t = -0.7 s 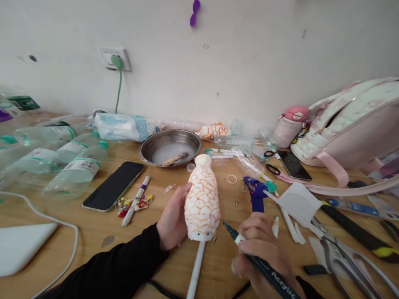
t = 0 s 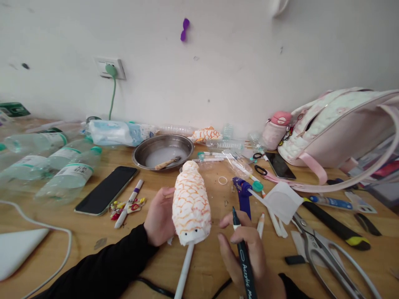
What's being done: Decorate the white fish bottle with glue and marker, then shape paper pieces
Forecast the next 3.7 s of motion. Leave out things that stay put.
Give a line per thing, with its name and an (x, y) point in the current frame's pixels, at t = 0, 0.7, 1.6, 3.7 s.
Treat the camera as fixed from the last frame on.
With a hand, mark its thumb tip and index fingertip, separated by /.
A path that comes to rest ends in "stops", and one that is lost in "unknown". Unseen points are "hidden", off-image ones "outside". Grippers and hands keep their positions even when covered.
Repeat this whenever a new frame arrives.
white fish bottle with orange scales: (191, 204) (193, 206) (196, 207) (199, 210)
left hand: (178, 192)/(195, 183) (180, 194)/(195, 184) (183, 195)/(197, 187) (192, 196)/(204, 197)
right hand: (224, 238)/(230, 244) (225, 239)/(228, 243) (225, 238)/(223, 241) (229, 237)/(225, 237)

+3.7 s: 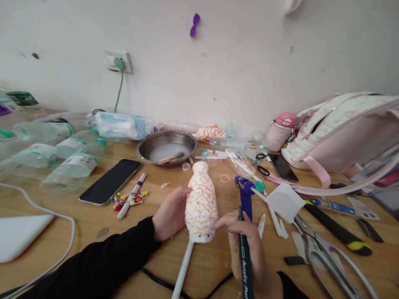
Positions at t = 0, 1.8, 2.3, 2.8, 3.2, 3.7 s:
dark green acrylic marker: (245, 256) hidden hidden hidden (222, 263) (223, 262)

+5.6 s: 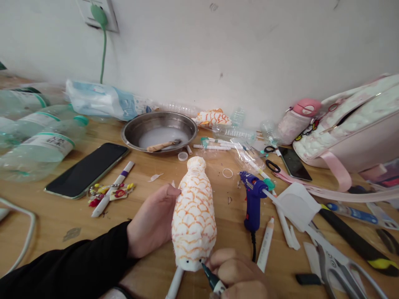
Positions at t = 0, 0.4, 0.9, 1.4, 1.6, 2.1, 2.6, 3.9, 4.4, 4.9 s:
dark green acrylic marker: (221, 290) (219, 289) (219, 288) (219, 287) (219, 287) (221, 285) (220, 287) hidden (227, 287) (226, 283)

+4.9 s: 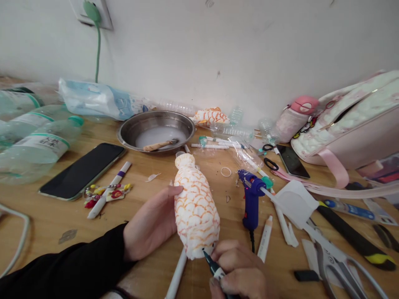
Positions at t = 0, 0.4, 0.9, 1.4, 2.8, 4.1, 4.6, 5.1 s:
dark green acrylic marker: (224, 282) (224, 281) (225, 281) (226, 281) (227, 281) (227, 280) (235, 285) (251, 283)
right hand: (223, 283)/outside (222, 268)/(223, 293) (222, 271)/(223, 292) (223, 270)/(223, 291) (220, 259)/(221, 288) (226, 270)/(223, 288) (231, 280)/outside unknown

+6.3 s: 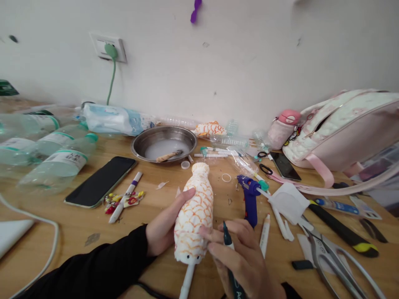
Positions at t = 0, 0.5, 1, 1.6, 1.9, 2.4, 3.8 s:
white fish bottle with orange scales: (195, 213) (196, 209) (194, 210) (193, 205) (195, 206) stops
dark green acrylic marker: (234, 270) (252, 262) (254, 263) (252, 273) (252, 273) (248, 274) (271, 275)
left hand: (196, 193)/(214, 206) (194, 188)/(208, 195) (191, 188)/(207, 195) (187, 184)/(202, 188) (189, 185)/(204, 190) (190, 186)/(204, 192) (192, 190)/(205, 191)
right hand: (216, 252)/(209, 252) (233, 235)/(229, 224) (235, 242)/(232, 228) (233, 263)/(229, 254) (237, 265)/(230, 263) (230, 268)/(225, 266) (232, 261)/(233, 259)

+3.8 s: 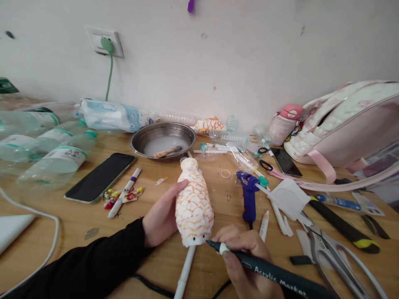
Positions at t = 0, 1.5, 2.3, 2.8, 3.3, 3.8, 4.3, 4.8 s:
dark green acrylic marker: (267, 270) (259, 268) (260, 270) (259, 268) (259, 269) (272, 265) (257, 273) (254, 272)
right hand: (228, 255)/(228, 253) (227, 245)/(224, 243) (226, 244)/(224, 241) (224, 245)/(222, 242) (226, 243)/(222, 242) (236, 242)/(235, 239) (228, 256)/(224, 252) (221, 258)/(219, 253)

